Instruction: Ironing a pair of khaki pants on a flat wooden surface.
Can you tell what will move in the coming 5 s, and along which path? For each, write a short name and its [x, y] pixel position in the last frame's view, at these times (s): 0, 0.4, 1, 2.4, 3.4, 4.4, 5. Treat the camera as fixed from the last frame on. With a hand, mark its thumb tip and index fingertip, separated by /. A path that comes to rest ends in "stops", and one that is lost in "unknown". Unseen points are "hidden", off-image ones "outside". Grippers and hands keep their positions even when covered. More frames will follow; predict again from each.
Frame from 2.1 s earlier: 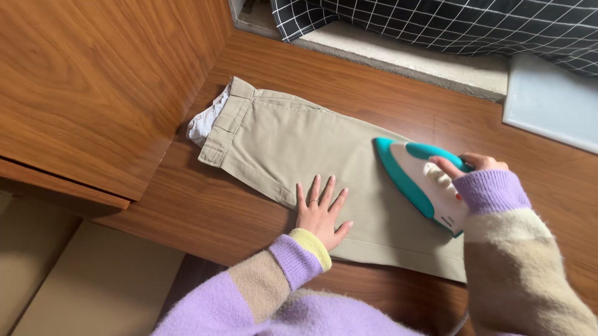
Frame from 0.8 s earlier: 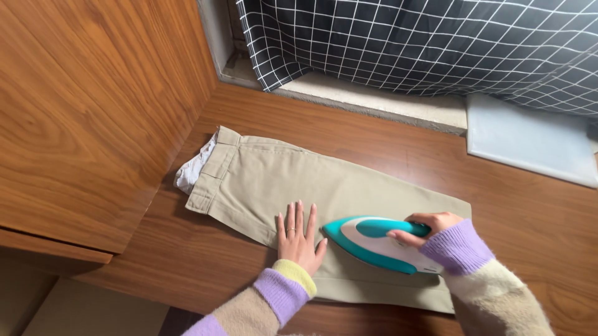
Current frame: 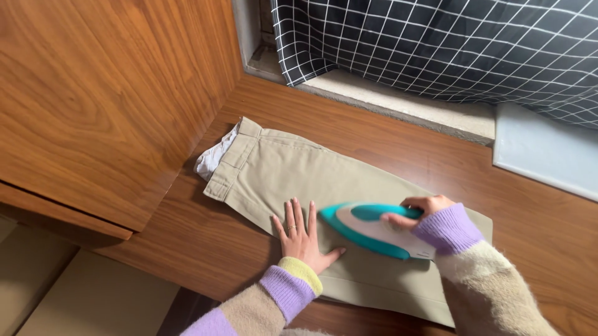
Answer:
teal and white iron: [378, 230] [375, 201] [361, 190] [322, 188] [301, 178] [279, 151] [256, 145]
left hand: [342, 250]/[309, 201] [330, 232]/[303, 200] [316, 221]/[291, 197] [305, 219]/[278, 195] [252, 196]/[230, 173] [252, 196]/[231, 173] [247, 197]/[227, 175]
right hand: [386, 221]/[401, 206] [378, 181]/[393, 184] [362, 168]/[382, 180] [317, 168]/[341, 179] [296, 159]/[317, 164] [273, 128]/[300, 130] [250, 124]/[276, 126]

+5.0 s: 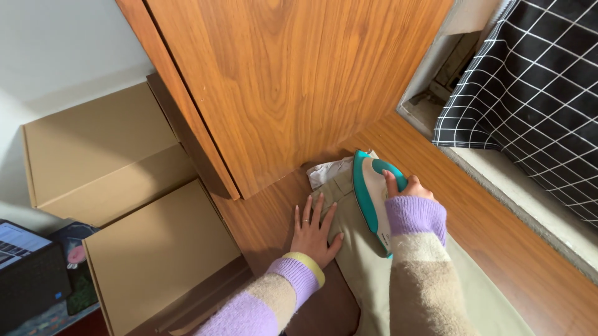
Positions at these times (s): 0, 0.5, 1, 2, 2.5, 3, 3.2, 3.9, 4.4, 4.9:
teal and white iron: [376, 194] [407, 285] [438, 334] outside [409, 288] [404, 234] [425, 257] outside outside outside
left hand: [341, 234]/[334, 204] [335, 234]/[337, 208] [337, 233]/[336, 208] [350, 248]/[353, 223] [353, 257]/[357, 243] [354, 256]/[357, 240] [354, 255]/[358, 239] [350, 256]/[354, 245] [397, 283]/[406, 261] [396, 262]/[396, 243]
right hand: [384, 175]/[403, 187] [412, 272]/[430, 289] [462, 334]/outside outside [416, 277]/[436, 280] [416, 213]/[436, 221] [438, 239]/[452, 246] outside outside outside

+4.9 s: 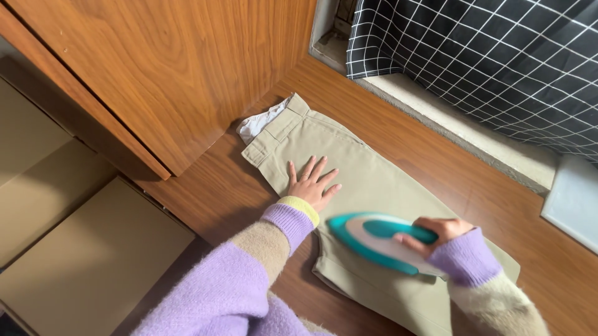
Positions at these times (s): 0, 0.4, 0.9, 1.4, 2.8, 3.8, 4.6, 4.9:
teal and white iron: [385, 243] [417, 240] [426, 294] [400, 277] [436, 289] [437, 328] [460, 304] [457, 333]
left hand: [338, 185]/[336, 170] [337, 187]/[336, 171] [339, 198]/[336, 174] [339, 227]/[342, 202] [375, 258]/[380, 222] [380, 260]/[381, 224] [385, 266]/[388, 232] [401, 284]/[417, 248]
right hand: [401, 238]/[411, 226] [427, 228]/[442, 229] [447, 303]/[454, 282] [419, 274]/[435, 262] [452, 288]/[466, 279] outside/[467, 319] [473, 300]/[483, 297] [476, 329]/[488, 327]

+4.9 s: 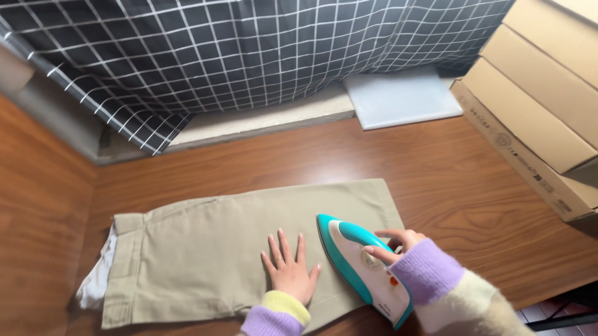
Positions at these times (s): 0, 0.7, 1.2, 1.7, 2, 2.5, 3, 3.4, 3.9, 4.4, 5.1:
teal and white iron: [364, 265] [343, 224] [371, 251] [359, 218] [367, 221] [394, 271] [386, 219] [366, 269] [323, 221] [304, 267] [276, 235]
left hand: [318, 265]/[299, 235] [317, 251]/[316, 226] [322, 253]/[321, 228] [322, 252]/[321, 226] [322, 252]/[321, 226] [323, 253]/[322, 228] [324, 252]/[322, 227] [294, 253]/[286, 228] [241, 266]/[231, 245] [237, 262]/[228, 242] [210, 263]/[195, 246]
right hand: [367, 253]/[376, 237] [352, 196]/[361, 186] [378, 237]/[390, 218] [366, 196]/[380, 184] [372, 198]/[390, 184] [403, 260]/[417, 239] [392, 196]/[402, 179] [380, 280]/[354, 248] [325, 208]/[320, 179] [322, 264]/[303, 247] [269, 223]/[277, 200]

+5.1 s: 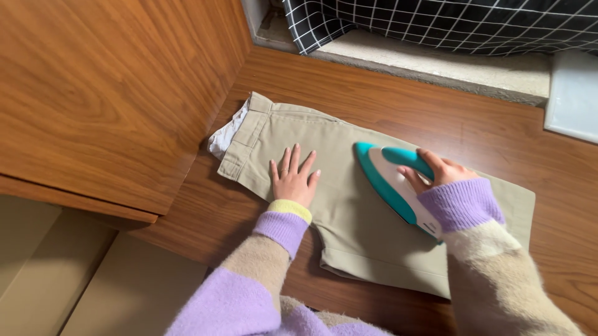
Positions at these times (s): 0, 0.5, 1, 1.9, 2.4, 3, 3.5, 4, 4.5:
teal and white iron: [400, 185] [372, 206] [364, 174] [329, 181] [320, 153] [301, 146] [289, 157] [286, 151] [276, 129]
left hand: [318, 173]/[313, 152] [312, 168]/[310, 153] [289, 166]/[284, 151] [278, 174]/[271, 153] [274, 173]/[265, 153] [267, 171]/[251, 151] [266, 171]/[251, 152] [267, 171]/[251, 154] [268, 169]/[244, 154]
right hand: [402, 170]/[420, 152] [385, 202]/[382, 179] [371, 163]/[375, 144] [330, 172]/[330, 152] [323, 140]/[334, 124] [303, 132]/[318, 122] [291, 145]/[301, 129] [285, 138]/[295, 122] [274, 117]/[292, 108]

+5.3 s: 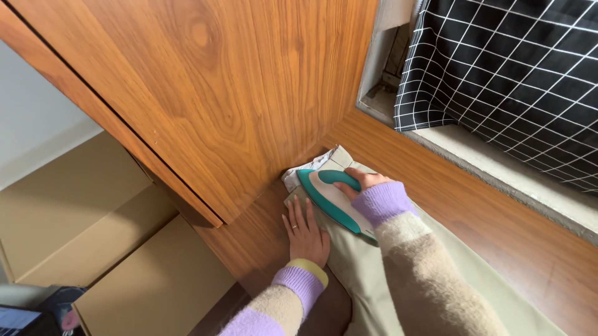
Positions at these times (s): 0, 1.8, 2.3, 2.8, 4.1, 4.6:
teal and white iron: [336, 199] hidden outside stops
khaki pants: [374, 261] [374, 261] [374, 261] [420, 311] [479, 263] [456, 280]
left hand: [322, 232]/[307, 202] [329, 230]/[327, 212] [321, 248]/[322, 229] [322, 182]/[305, 172] [306, 182]/[310, 181] [409, 271]/[411, 245]

